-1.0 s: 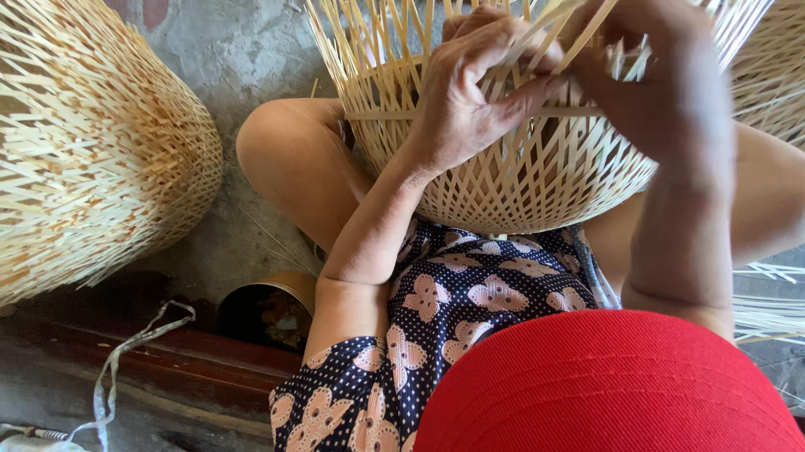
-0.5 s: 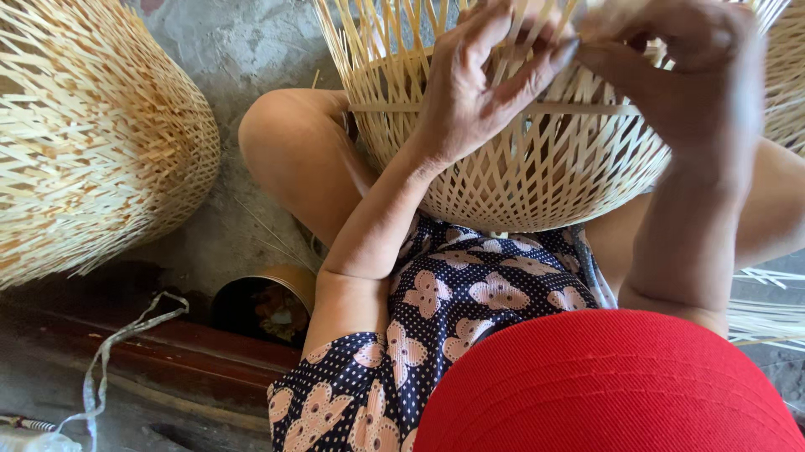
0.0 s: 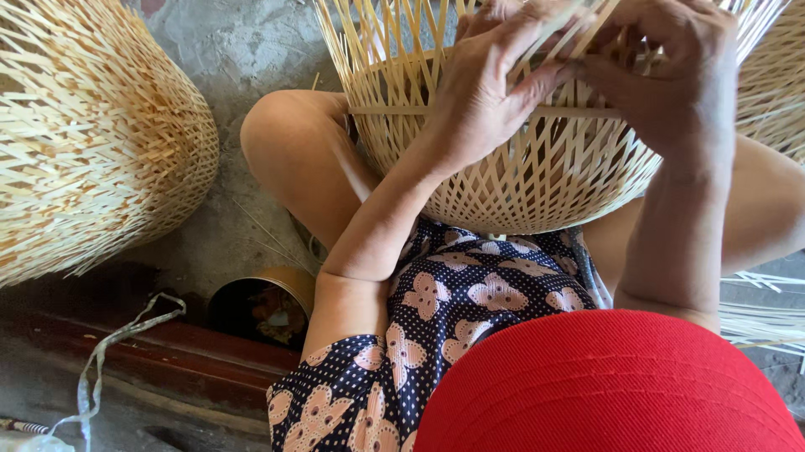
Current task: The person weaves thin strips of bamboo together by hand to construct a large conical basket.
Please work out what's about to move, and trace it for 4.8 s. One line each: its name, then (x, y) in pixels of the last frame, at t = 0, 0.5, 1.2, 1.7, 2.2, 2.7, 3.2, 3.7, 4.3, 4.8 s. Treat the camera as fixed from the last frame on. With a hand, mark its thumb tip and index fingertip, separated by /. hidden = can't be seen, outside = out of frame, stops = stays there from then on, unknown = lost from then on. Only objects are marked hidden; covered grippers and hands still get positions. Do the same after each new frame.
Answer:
partly woven bamboo basket: (535, 116) (533, 118) (528, 122) (533, 122) (532, 125) (518, 119) (505, 119) (509, 132) (501, 122) (503, 120)
left hand: (562, 70)/outside (551, 64)/outside (548, 73)/(544, 32) (542, 76)/(537, 50) (458, 49)/(439, 13) (479, 123)/(472, 115) (476, 124)/(471, 109) (372, 97)/(368, 83) (370, 96)/(364, 82) (322, 73)/(311, 60)
right hand: (592, 61)/(615, 48) (605, 87)/(605, 66) (577, 78)/(590, 46) (547, 81)/(564, 58) (690, 85)/(735, 38) (607, 157)/(620, 156) (560, 153)/(574, 158) (633, 154)/(642, 159) (566, 148)/(579, 156) (633, 133)/(657, 124)

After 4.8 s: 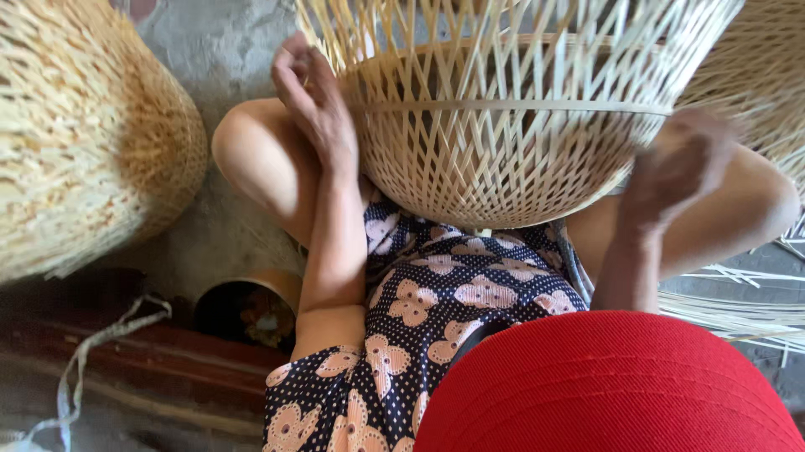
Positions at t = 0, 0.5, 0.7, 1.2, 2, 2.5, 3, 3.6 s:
partly woven bamboo basket: (506, 107) (546, 97) (533, 105) (514, 102) (528, 122) (526, 121) (530, 122) (515, 127)
left hand: (317, 56)/(306, 41) (367, 36)/(395, 40) (347, 41)/(378, 44) (312, 51)/(297, 32) (563, 51)/outside (577, 58)/(571, 42) (570, 66)/(573, 32) (555, 67)/(553, 10)
right hand: (643, 121)/(670, 112) (778, 102)/(755, 55) (746, 89)/(701, 54) (712, 75)/(696, 64) (618, 75)/(625, 44) (614, 89)/(612, 69) (598, 85)/(603, 65) (682, 70)/(706, 43)

